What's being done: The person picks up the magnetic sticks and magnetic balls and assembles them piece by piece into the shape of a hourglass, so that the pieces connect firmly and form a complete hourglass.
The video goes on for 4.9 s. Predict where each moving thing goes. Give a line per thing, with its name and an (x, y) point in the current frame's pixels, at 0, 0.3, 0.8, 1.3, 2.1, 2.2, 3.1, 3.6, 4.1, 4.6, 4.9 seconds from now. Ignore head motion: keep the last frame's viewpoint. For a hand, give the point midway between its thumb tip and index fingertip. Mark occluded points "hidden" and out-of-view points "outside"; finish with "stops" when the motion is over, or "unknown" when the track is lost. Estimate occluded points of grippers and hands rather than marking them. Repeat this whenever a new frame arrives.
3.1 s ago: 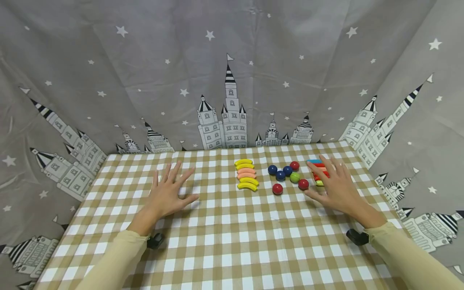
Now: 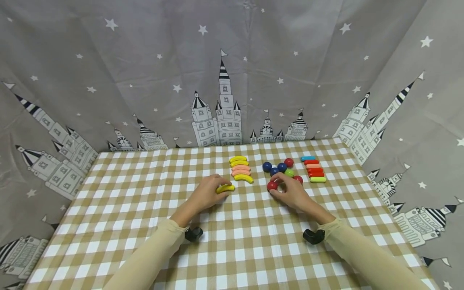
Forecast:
yellow curved magnetic stick: (225, 188) (227, 188) (227, 190) (224, 193) (221, 194) (220, 194) (222, 196) (222, 197) (221, 198) (218, 200) (218, 202)
red magnetic ball: (272, 186) (272, 186) (272, 187) (268, 189) (246, 190) (243, 191) (234, 193) (232, 193) (232, 193) (228, 195) (227, 195)
left hand: (222, 189) (223, 188) (222, 189) (218, 191) (216, 193) (215, 194) (217, 195) (217, 197) (216, 197) (213, 199) (212, 201)
right hand: (261, 185) (261, 186) (261, 186) (258, 188) (237, 190) (234, 191) (224, 192) (222, 193) (222, 193) (232, 182) (237, 176)

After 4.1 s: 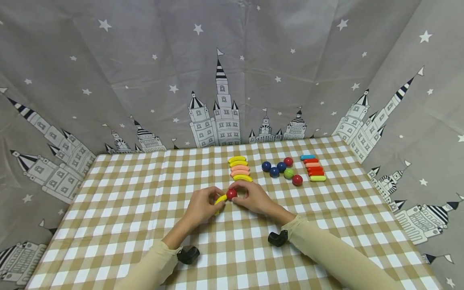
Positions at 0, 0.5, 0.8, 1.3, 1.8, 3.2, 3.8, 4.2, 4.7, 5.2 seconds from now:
yellow curved magnetic stick: (220, 199) (217, 201) (217, 203) (216, 205) (217, 209) (219, 211) stops
yellow curved magnetic stick: (243, 177) (243, 177) (243, 177) (243, 178) (244, 181) (248, 185) (250, 187) (248, 189) (238, 192) (236, 192)
right hand: (221, 194) (231, 182) (236, 176) (239, 175) (239, 181) (238, 185) (240, 188) (238, 190) (230, 192) (228, 192)

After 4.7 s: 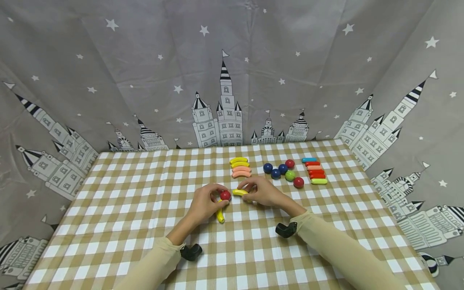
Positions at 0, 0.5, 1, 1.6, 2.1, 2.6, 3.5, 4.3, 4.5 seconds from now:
yellow curved magnetic stick: (220, 213) (220, 214) (227, 221) (230, 222) (231, 223) stops
red magnetic ball: (225, 196) (225, 196) (224, 202) (225, 203) (226, 203) (225, 208) (222, 216) stops
yellow curved magnetic stick: (240, 193) (237, 193) (234, 195) (235, 195) (236, 195) (234, 195) (228, 197) stops
right hand: (232, 192) (230, 193) (227, 193) (228, 192) (235, 188) (252, 184) (287, 182) stops

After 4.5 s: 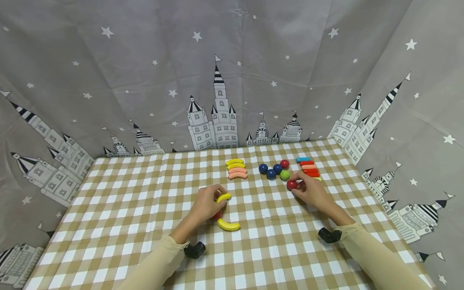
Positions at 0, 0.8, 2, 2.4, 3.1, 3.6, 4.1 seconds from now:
red magnetic ball: (291, 185) (286, 187) (244, 191) (235, 191) (233, 193) stops
right hand: (283, 185) (277, 188) (235, 191) (226, 192) stops

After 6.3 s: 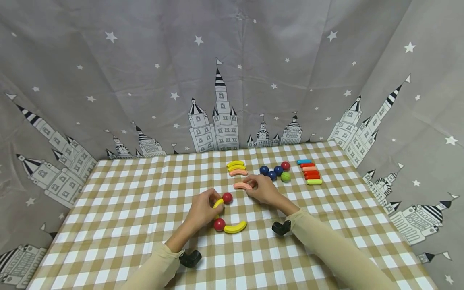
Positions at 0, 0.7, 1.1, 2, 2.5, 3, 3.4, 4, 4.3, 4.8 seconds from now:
yellow curved magnetic stick: (236, 229) (236, 229) (235, 229) (235, 229) (235, 229) (239, 227) (242, 225) (242, 224) (242, 224) (246, 225)
red magnetic ball: (219, 225) (219, 225) (219, 224) (218, 225) (219, 225) (222, 226) (225, 226) (225, 226) (226, 226) (230, 230)
yellow curved magnetic stick: (218, 203) (219, 202) (219, 202) (219, 202) (220, 202) (218, 208) (218, 212) (218, 212) (218, 213) (220, 218)
pink curved magnetic stick: (243, 185) (250, 188) (250, 189) (250, 187) (250, 186) (249, 188) (243, 192) (236, 196) stops
left hand: (213, 202) (219, 196) (222, 197) (222, 197) (222, 197) (221, 198) (220, 197) (219, 197) (219, 197) (219, 201)
right hand: (234, 186) (244, 190) (243, 190) (236, 186) (237, 186) (238, 188) (233, 192) (227, 196) stops

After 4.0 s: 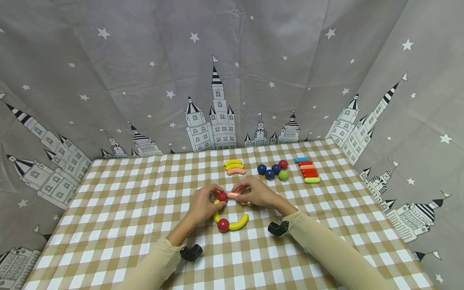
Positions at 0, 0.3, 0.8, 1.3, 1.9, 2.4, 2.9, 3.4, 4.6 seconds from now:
red magnetic ball: (223, 226) (224, 225) (228, 229) (228, 229) (231, 231) stops
yellow curved magnetic stick: (216, 212) (216, 212) (218, 218) (219, 219) (218, 221) stops
red magnetic ball: (223, 197) (222, 197) (221, 200) (221, 200) (218, 204) (217, 205) (218, 207) (220, 204) hidden
right hand: (225, 195) (225, 195) (224, 194) (224, 194) (233, 187) (255, 181) (270, 175) (273, 175) (275, 179)

